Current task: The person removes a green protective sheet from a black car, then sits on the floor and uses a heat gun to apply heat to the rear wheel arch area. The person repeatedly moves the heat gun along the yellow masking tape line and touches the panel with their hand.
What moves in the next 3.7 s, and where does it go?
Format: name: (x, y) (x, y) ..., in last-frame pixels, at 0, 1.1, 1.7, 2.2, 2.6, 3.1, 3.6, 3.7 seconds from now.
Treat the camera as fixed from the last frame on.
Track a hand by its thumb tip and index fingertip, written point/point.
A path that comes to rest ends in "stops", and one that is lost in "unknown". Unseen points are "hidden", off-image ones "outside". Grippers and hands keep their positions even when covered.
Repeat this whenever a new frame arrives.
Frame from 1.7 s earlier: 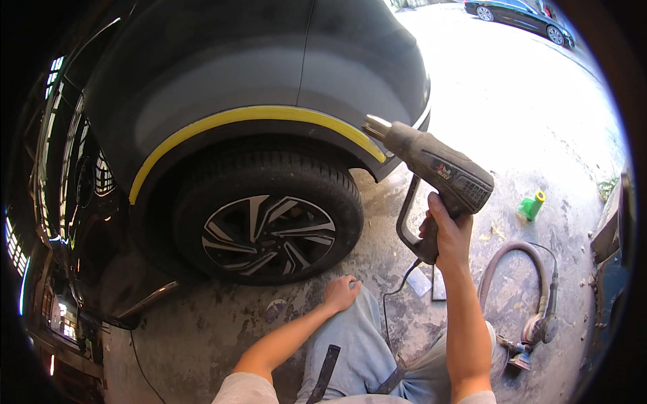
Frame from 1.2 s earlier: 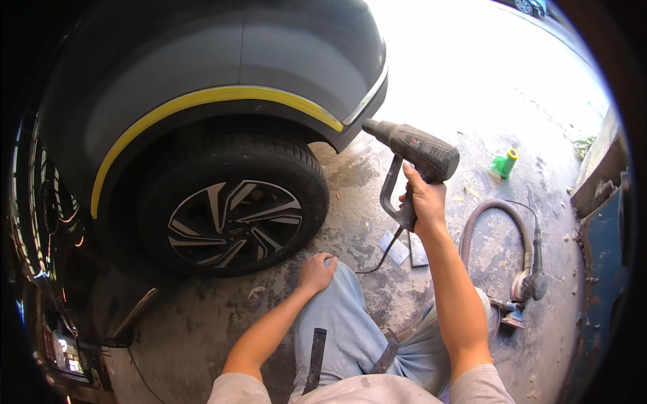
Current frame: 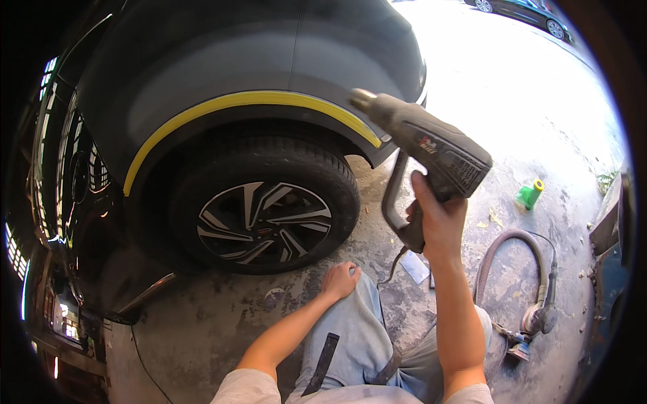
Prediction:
dark grey corded heat gun: (429, 151) (547, 216) outside hidden hidden hidden hidden hidden
left hand: (358, 270)/(354, 267) (349, 261)/(344, 260) (360, 262)/(353, 260) (355, 323)/(345, 291) outside outside outside unknown
right hand: (413, 176)/(418, 177) (531, 220)/(525, 228) outside outside outside outside outside (166, 394)/(180, 396)

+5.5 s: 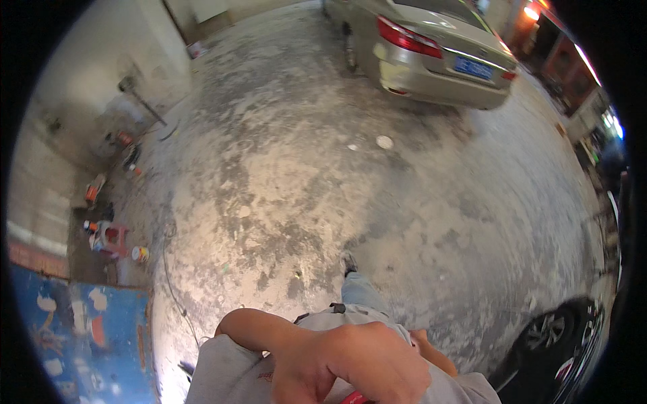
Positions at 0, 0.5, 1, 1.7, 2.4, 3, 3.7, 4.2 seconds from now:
left hand: outside (160, 42)/(177, 55) unknown
right hand: (408, 329)/(407, 335) (366, 160)/(371, 165) (367, 159)/(374, 166) (293, 71)/(297, 73) (266, 66)/(271, 70) (249, 45)/(249, 52) (224, 45)/(218, 53) (227, 35)/(223, 42)

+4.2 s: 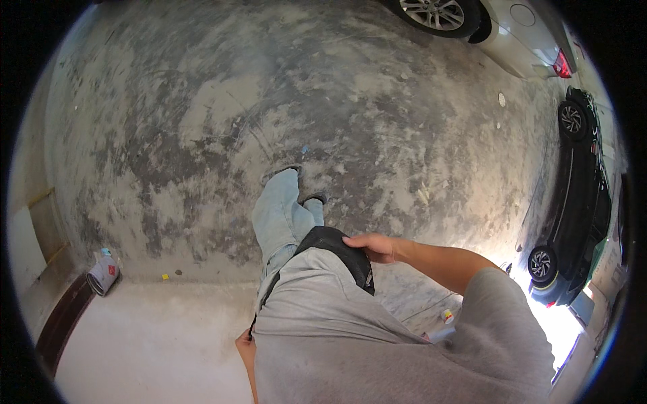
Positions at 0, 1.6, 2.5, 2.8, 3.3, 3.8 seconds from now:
left hand: (254, 328)/(258, 330) (211, 187)/(215, 192) (88, 171)/(94, 165) (79, 185)/(83, 190) (109, 186)/(115, 186) (46, 224)/(49, 226)
right hand: (345, 238)/(337, 247) (336, 129)/(339, 150) (87, 141)/(97, 131) (53, 144)/(60, 135) (24, 173)/(26, 167) unknown

